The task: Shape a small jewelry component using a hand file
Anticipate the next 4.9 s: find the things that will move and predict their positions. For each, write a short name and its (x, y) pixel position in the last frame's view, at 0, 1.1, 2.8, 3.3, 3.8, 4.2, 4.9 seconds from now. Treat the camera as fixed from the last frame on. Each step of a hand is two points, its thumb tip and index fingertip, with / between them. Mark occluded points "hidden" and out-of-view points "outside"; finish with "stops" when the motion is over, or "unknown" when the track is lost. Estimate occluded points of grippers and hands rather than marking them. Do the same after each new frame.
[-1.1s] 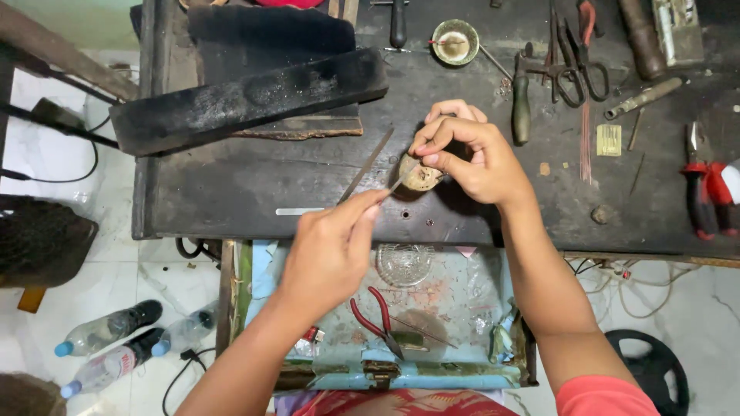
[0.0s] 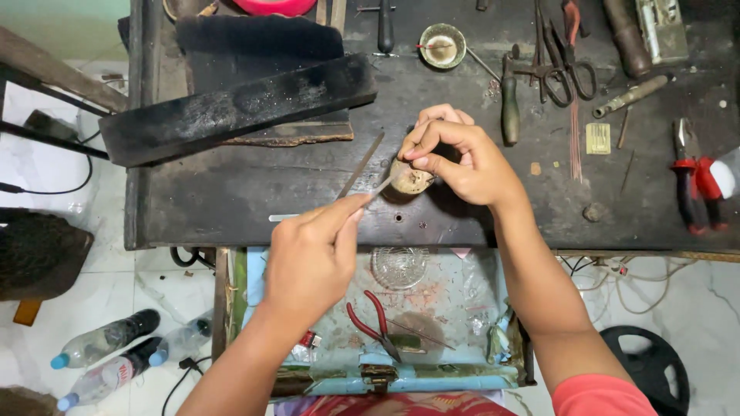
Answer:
slim metal hand file: (383, 185) (392, 170) (398, 149) stops
left hand: (355, 214)/(373, 200) (375, 197)/(393, 183) (376, 177)/(381, 168) stops

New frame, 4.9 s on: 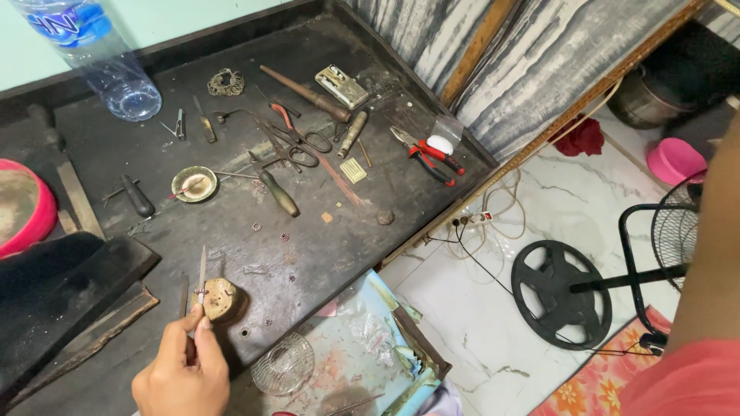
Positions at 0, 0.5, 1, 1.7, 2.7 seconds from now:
slim metal hand file: (202, 285) (202, 288) (207, 282) (187, 317) (193, 319)
left hand: (196, 322)/(197, 313) (199, 328)/(200, 315) (210, 322)/(214, 315) (183, 349)/(200, 332) (184, 351)/(201, 336)
right hand: (507, 89)/(574, 71) (528, 27)/outside (263, 238)/(254, 214) (203, 292)/(209, 288) (201, 290)/(225, 284)

